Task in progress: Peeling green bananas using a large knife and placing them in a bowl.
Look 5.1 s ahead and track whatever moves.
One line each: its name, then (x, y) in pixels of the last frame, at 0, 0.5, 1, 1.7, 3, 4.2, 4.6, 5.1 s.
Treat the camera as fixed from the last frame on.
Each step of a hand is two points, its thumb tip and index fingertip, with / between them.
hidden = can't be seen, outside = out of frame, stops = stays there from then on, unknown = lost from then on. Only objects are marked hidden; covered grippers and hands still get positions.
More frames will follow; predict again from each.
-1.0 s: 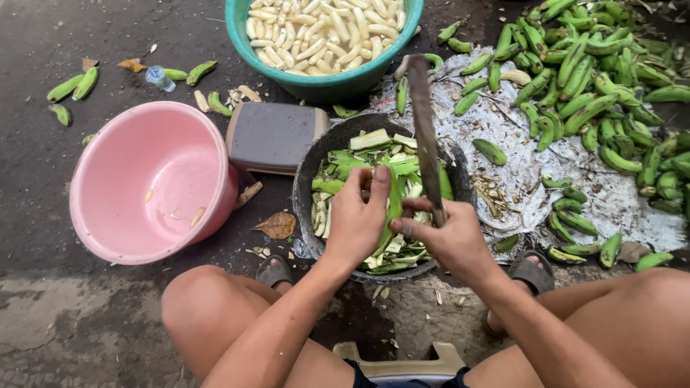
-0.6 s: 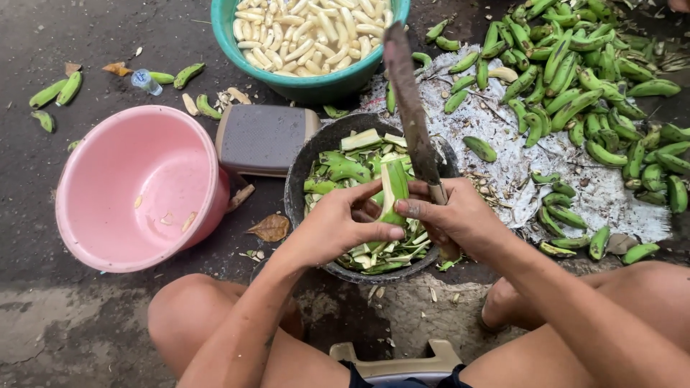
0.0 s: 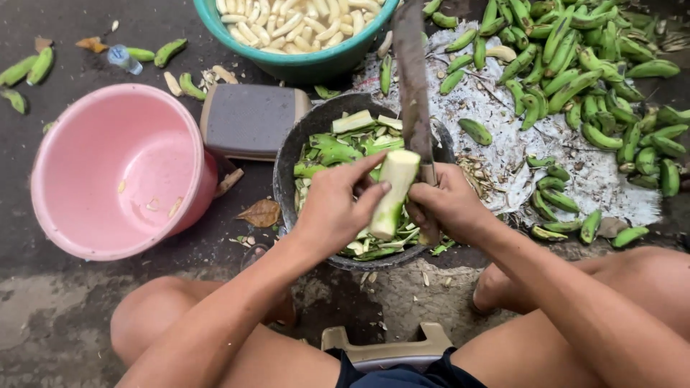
large knife: (415, 116) (408, 142) (406, 148) (402, 140) (388, 127) (433, 121) (471, 102) (388, 129)
partly peeled green banana: (394, 194) (376, 196) (381, 200) (381, 184) (383, 203) (362, 188) (315, 138) (360, 169)
strip of green banana peel: hidden hidden hidden hidden hidden (402, 187) (411, 164) hidden
left hand: (386, 189)/(389, 154) (387, 193)/(373, 166) (393, 201)/(379, 169) (385, 196)/(376, 161) (388, 215)/(383, 187) (361, 194)/(353, 163) (312, 136)/(293, 122) (366, 154)/(339, 146)
right hand: (406, 191)/(405, 197) (398, 202)/(384, 189) (391, 218)/(387, 197) (399, 206)/(389, 180) (398, 203)/(409, 221) (404, 180)/(402, 185) (423, 160)/(419, 164) (368, 209)/(377, 172)

